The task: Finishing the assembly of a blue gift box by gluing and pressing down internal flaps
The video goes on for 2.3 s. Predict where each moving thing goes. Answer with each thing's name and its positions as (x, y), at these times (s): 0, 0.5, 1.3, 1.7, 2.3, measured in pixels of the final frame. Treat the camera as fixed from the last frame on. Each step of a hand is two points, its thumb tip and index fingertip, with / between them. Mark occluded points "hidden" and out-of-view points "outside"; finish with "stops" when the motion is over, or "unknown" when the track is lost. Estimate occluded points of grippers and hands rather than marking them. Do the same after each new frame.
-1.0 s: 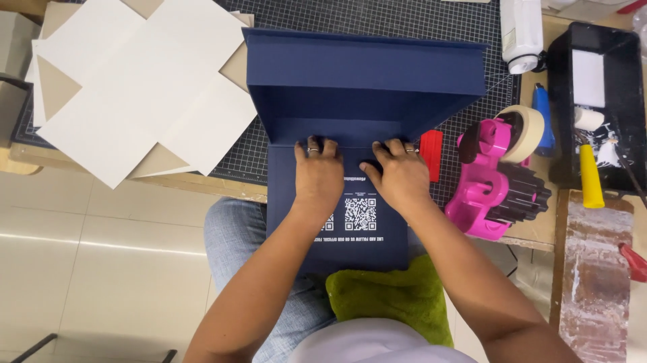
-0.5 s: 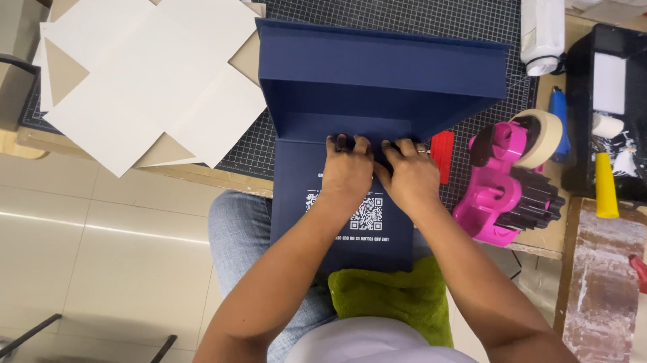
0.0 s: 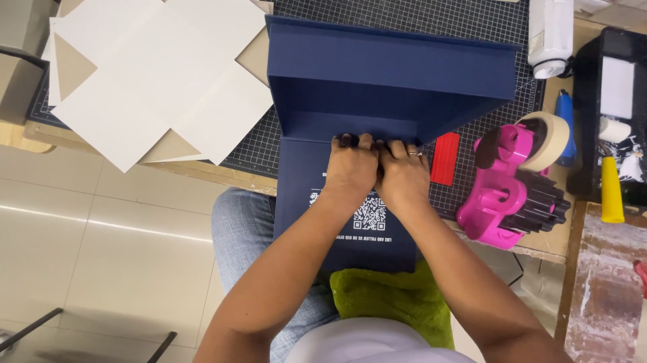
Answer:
left hand: (368, 160)/(371, 149) (327, 157)/(331, 142) (318, 151)/(316, 146) stops
right hand: (377, 167)/(379, 147) (368, 163)/(379, 145) (325, 169)/(330, 146) (342, 166)/(353, 145) (376, 165)/(390, 147)

